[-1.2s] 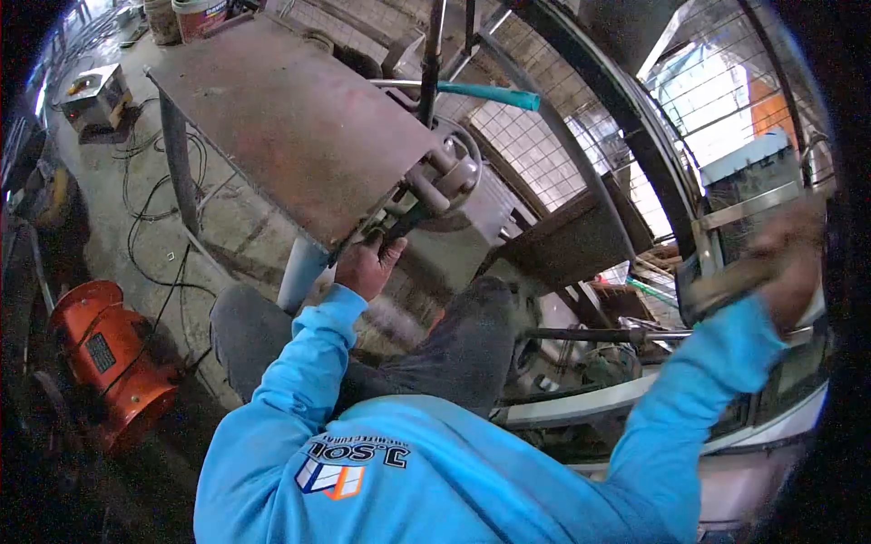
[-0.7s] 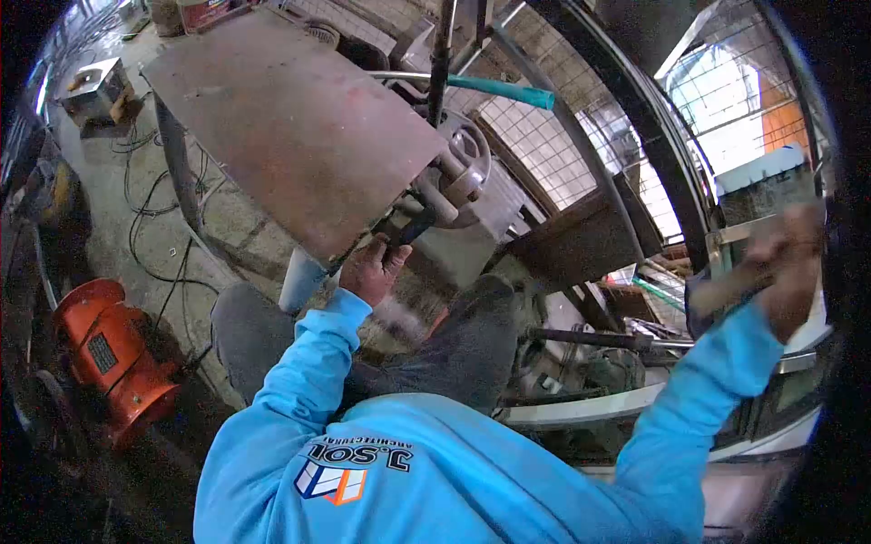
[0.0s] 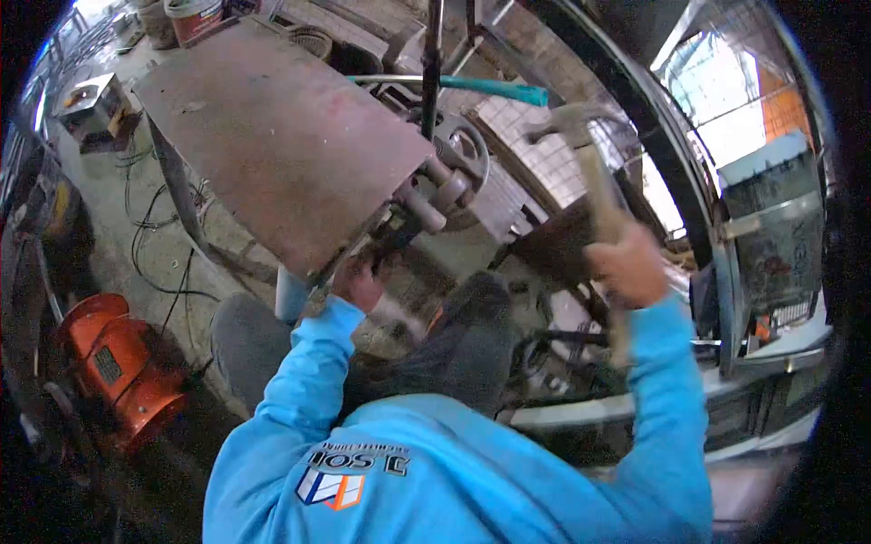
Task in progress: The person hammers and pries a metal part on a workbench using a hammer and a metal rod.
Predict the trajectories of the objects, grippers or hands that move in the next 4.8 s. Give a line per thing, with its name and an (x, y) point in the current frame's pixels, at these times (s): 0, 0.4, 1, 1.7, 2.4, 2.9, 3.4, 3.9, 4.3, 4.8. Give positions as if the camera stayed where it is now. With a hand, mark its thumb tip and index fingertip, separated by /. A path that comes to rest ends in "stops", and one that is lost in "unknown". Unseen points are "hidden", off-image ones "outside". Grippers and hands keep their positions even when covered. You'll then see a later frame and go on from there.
claw hammer with wooden handle: (603, 204) (582, 206) (705, 178) (796, 316) (703, 232) (552, 242) (599, 228) (650, 224) (605, 222) (578, 252)
left hand: (397, 260)/(376, 254) (397, 261)/(379, 253) (393, 266)/(375, 250) (413, 255)/(395, 248) (412, 254)/(398, 244) (405, 256)/(393, 234) (406, 253)/(394, 240) (413, 256)/(395, 243) (418, 260)/(400, 232) (407, 256)/(391, 239)
right hand: (597, 243)/(600, 224) (579, 224)/(586, 212) (671, 187)/(669, 194) unknown

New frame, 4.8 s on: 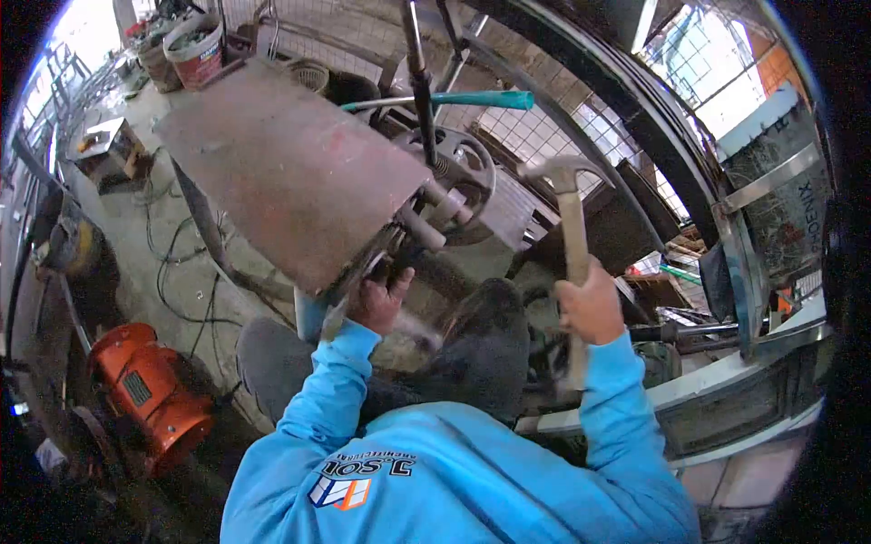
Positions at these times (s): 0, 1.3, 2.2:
claw hammer with wooden handle: (574, 248) (508, 310) (814, 289)
curved flat metal bar: (412, 245) (433, 241) (418, 245)
left hand: (411, 270)/(396, 255) (434, 272)/(420, 275) (421, 266)/(394, 278)
right hand: (563, 283)/(569, 270) (502, 323)/(502, 322) unknown

